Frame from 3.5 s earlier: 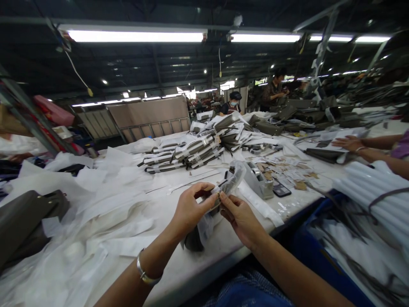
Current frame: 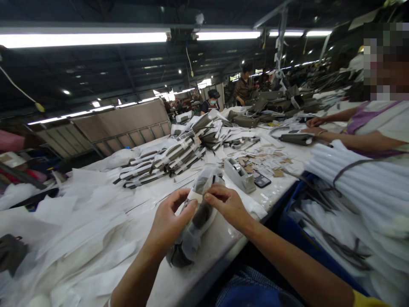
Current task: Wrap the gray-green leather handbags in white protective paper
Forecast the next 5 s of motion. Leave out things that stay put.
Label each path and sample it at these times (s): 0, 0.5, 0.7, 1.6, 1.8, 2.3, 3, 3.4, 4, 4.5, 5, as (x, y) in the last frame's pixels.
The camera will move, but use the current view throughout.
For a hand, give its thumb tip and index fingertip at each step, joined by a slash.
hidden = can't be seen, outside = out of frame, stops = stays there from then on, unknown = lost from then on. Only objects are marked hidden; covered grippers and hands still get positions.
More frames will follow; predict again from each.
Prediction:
paper-wrapped gray-green handbag: (195, 222) (193, 214) (194, 213) (192, 212) (192, 212) (189, 222) (195, 224) (199, 222) (198, 218) (196, 217) (194, 229)
small cream paper wrapper: (195, 198) (184, 194) (184, 193) (182, 193) (185, 191) (190, 195) (194, 197) (200, 201) (196, 193) hidden hidden
left hand: (195, 199)/(195, 193) (186, 192)/(185, 189) (186, 192)/(185, 189) (182, 192)/(182, 189) (185, 193)/(185, 190) (194, 201)/(192, 195) (196, 202)/(192, 195) (202, 207)/(198, 200) (198, 199)/(188, 187) (182, 222)/(177, 213) unknown
right hand: (208, 192)/(204, 193) (243, 168)/(246, 173) (246, 168)/(246, 173) (250, 183)/(252, 187) (241, 186)/(240, 187) (194, 197)/(199, 205) (210, 202)/(199, 203) (207, 203)/(203, 193) (199, 194)/(200, 179) (241, 167)/(238, 170) (255, 164)/(257, 164)

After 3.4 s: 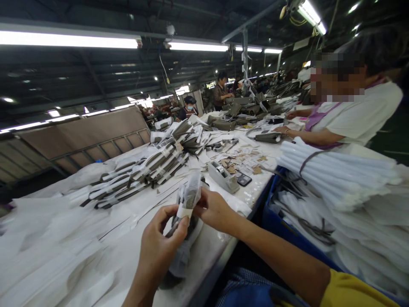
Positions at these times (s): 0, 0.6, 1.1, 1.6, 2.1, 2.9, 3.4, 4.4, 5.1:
paper-wrapped gray-green handbag: (185, 235) (184, 231) (183, 229) (181, 243) (178, 260) (178, 260) (178, 260) (171, 243) (169, 246)
brown hang tag with string: hidden hidden hidden hidden hidden (210, 235) (215, 250) (194, 262) (187, 264)
small cream paper wrapper: (185, 211) (179, 204) hidden hidden hidden hidden hidden hidden hidden
left hand: (188, 218)/(183, 211) (182, 210)/(170, 198) (167, 239)/(161, 229) unknown
right hand: (192, 212)/(188, 202) (182, 205)/(183, 188) (223, 169)/(221, 173) (236, 165)/(238, 165) (230, 150)/(229, 153) (214, 224)/(206, 205) (218, 252)/(208, 228) (177, 235)/(176, 240) (174, 250)/(173, 230)

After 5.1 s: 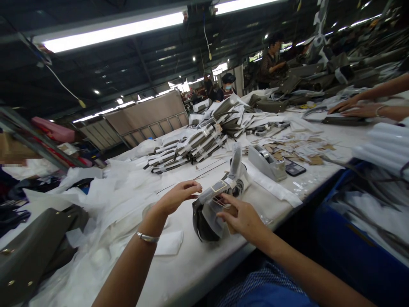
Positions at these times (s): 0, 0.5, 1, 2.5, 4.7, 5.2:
gray-green handbag with gold clasp: (32, 247) (32, 247) (32, 247) (32, 247) (32, 247) outside
brown hang tag with string: (230, 227) (220, 215) (210, 202) (246, 246) hidden hidden
left hand: (203, 189)/(202, 193) (197, 193)/(201, 185) (210, 196)/(211, 183) (233, 246)/(249, 242) (143, 195)/(138, 182) (24, 264)/(10, 273)
right hand: (219, 212)/(218, 197) (219, 208)/(218, 200) (210, 194)/(203, 164) (222, 197)/(205, 192) unknown

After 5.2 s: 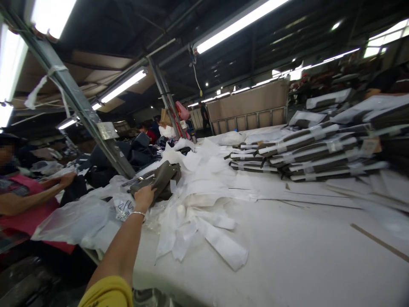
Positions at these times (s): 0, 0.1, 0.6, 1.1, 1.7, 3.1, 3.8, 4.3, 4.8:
gray-green handbag with gold clasp: (153, 179) (155, 176) (212, 150) (332, 296) (322, 292) (306, 275) (319, 288) (301, 269) (302, 273)
white protective paper sheet: hidden hidden hidden hidden hidden (209, 197) (274, 211) (311, 275) (306, 278)
left hand: (155, 187)/(151, 187) (151, 182)/(147, 183) (187, 172)/(185, 162) outside/(309, 298) outside/(320, 302) outside outside outside outside

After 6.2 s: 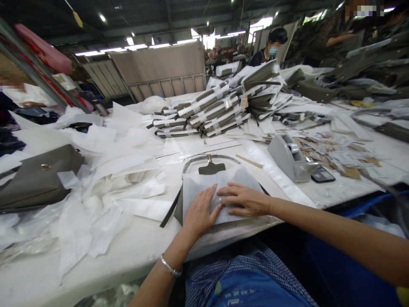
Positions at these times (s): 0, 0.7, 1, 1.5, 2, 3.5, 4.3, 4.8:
white protective paper sheet: (219, 196) (220, 203) (221, 208) (220, 206) (220, 211) (225, 215) (230, 208) (230, 208)
left hand: (220, 206)/(217, 186) (219, 216)/(219, 193) (216, 212)/(218, 192) (208, 186)/(207, 178) (209, 184)/(204, 181) (220, 201)/(220, 189) (224, 214)/(223, 192) (224, 213)/(220, 197)
right hand: (231, 214)/(220, 206) (233, 212)/(220, 195) (234, 210)/(221, 192) (231, 184)/(225, 175) (227, 183)/(228, 181) (223, 185)/(229, 184) (212, 161)/(211, 155) (228, 194)/(218, 198)

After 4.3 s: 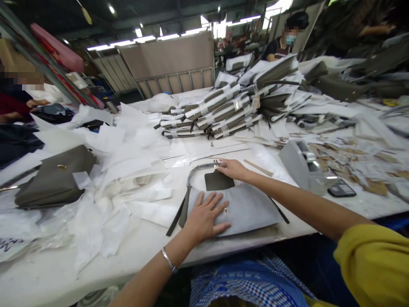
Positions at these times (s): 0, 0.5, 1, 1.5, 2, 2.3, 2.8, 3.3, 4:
gray-green handbag with gold clasp: (229, 209) (225, 208) (223, 208) (225, 207) (221, 207) (217, 205) (225, 208) stops
folded white paper strip: hidden hidden hidden hidden hidden hidden (260, 132) (254, 138) (217, 203)
left hand: (230, 226)/(229, 203) (229, 226)/(226, 207) (225, 233)/(233, 225) (227, 240)/(234, 229) stops
right hand: (219, 168)/(219, 161) (235, 207)/(224, 210) (233, 213)/(223, 213) (228, 213)/(226, 217) (226, 214)/(226, 214) (225, 212)/(225, 211) (261, 138)/(263, 131) (275, 138)/(272, 126) (238, 210)/(225, 198)

